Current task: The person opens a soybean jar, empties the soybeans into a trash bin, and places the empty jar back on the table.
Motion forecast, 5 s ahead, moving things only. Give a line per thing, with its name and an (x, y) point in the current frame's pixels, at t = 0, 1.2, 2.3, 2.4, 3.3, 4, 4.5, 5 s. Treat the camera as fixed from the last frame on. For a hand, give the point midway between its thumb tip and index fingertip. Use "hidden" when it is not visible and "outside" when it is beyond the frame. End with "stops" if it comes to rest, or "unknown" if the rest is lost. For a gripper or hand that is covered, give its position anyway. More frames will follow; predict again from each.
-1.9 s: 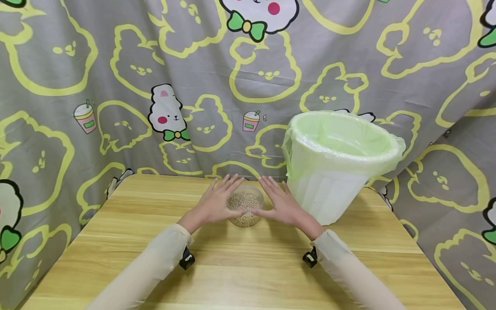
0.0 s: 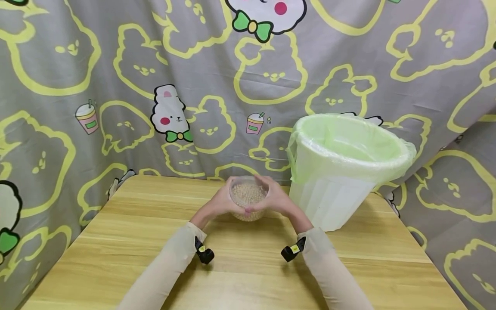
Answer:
clear plastic soybean jar: (249, 201) (250, 183) (250, 182) (250, 183) (247, 181) (240, 184) (206, 164) (206, 161)
round translucent plastic lid: (249, 193) (250, 175) (250, 175) (251, 174) (249, 172) (257, 173) (261, 177) (256, 205)
left hand: (246, 196) (247, 178) (248, 178) (248, 179) (248, 178) (242, 177) (204, 159) (204, 158)
right hand: (251, 192) (252, 174) (253, 172) (252, 173) (248, 172) (256, 173) (259, 177) (255, 204)

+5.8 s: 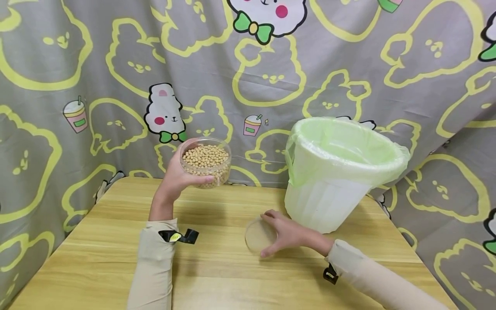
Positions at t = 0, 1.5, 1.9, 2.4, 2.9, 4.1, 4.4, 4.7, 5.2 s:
clear plastic soybean jar: (206, 163) (207, 165) (210, 165) (221, 166) (255, 139) (286, 114) (288, 114) stops
left hand: (204, 159) (205, 161) (207, 162) (219, 162) (253, 133) (288, 109) (290, 108) stops
right hand: (262, 235) (326, 146) (333, 159) (333, 161) (333, 163) (328, 166) stops

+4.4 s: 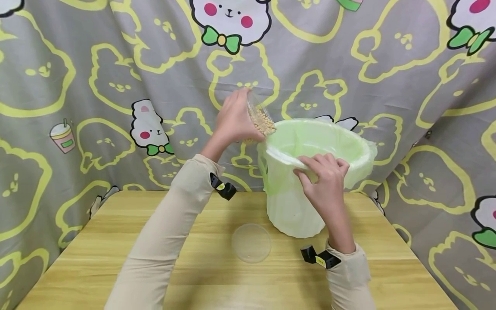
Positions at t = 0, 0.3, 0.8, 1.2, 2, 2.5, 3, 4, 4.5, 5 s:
clear plastic soybean jar: (257, 118) (257, 117) (259, 116) (261, 116) (264, 116) (266, 116) (269, 115) stops
left hand: (259, 112) (260, 112) (262, 112) (264, 112) (265, 112) (265, 113) (267, 113) stops

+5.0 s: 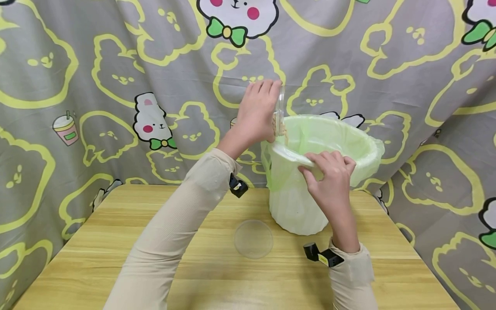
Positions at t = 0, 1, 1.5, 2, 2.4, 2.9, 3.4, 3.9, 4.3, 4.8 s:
clear plastic soybean jar: (278, 112) (281, 111) (284, 113) (285, 114) (285, 113) (287, 115) stops
left hand: (276, 110) (279, 110) (280, 108) (283, 108) (283, 110) (286, 105) (288, 106) (288, 106) (284, 105) (285, 104)

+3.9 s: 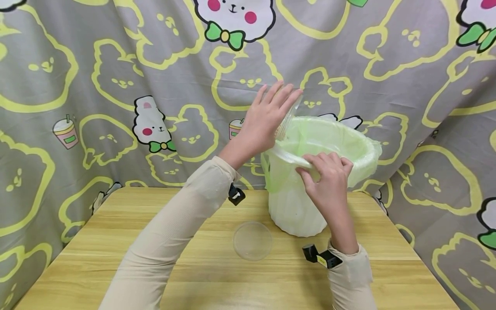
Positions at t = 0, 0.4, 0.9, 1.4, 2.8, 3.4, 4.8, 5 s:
clear plastic soybean jar: (287, 118) (285, 117) (286, 117) (289, 118) (295, 123) (294, 116) (230, 156) (220, 170)
left hand: (285, 108) (281, 107) (282, 106) (289, 103) (302, 108) (306, 102) (227, 158) (216, 171)

